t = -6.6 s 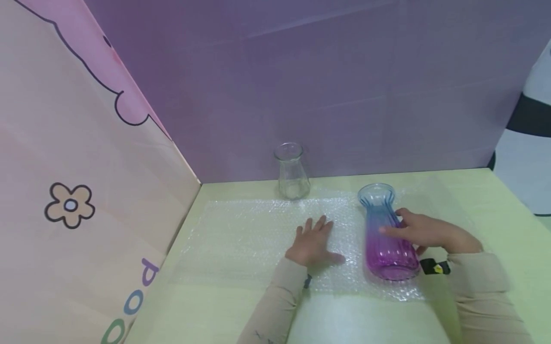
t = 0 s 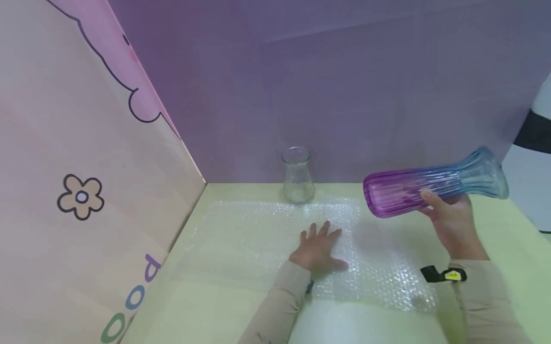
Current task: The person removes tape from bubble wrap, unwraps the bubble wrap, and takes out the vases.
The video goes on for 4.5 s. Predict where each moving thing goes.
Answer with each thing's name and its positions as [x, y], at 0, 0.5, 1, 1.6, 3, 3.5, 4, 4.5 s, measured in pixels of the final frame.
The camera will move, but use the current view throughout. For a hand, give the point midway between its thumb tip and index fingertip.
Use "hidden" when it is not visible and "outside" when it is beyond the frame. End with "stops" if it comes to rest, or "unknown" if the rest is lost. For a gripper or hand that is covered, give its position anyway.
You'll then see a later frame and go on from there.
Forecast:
blue and purple ribbed glass vase: hidden [436, 185] [433, 182] [430, 180] [404, 168] [396, 167] [390, 164] [387, 163]

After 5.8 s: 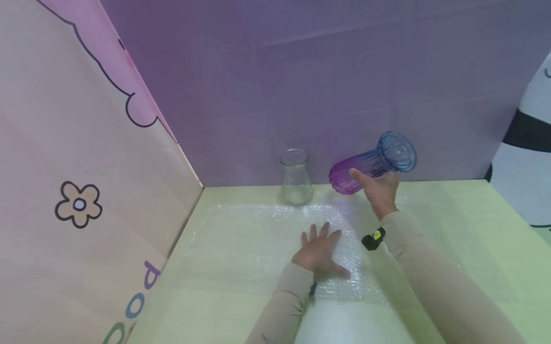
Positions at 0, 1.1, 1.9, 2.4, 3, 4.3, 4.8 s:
blue and purple ribbed glass vase: [372, 165] [368, 170] [369, 172] [369, 173] [367, 171] [355, 170] [350, 170]
right hand: [367, 166] [363, 171] [365, 175] [367, 175] [366, 174] [357, 172] [352, 171]

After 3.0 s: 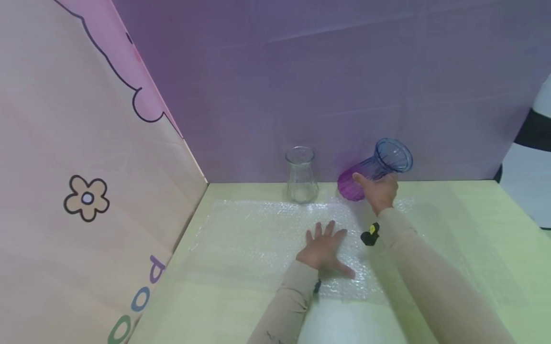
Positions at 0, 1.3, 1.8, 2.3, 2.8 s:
blue and purple ribbed glass vase: [374, 170] [362, 169] [356, 169] stops
right hand: [373, 173] [363, 171] [358, 170] stops

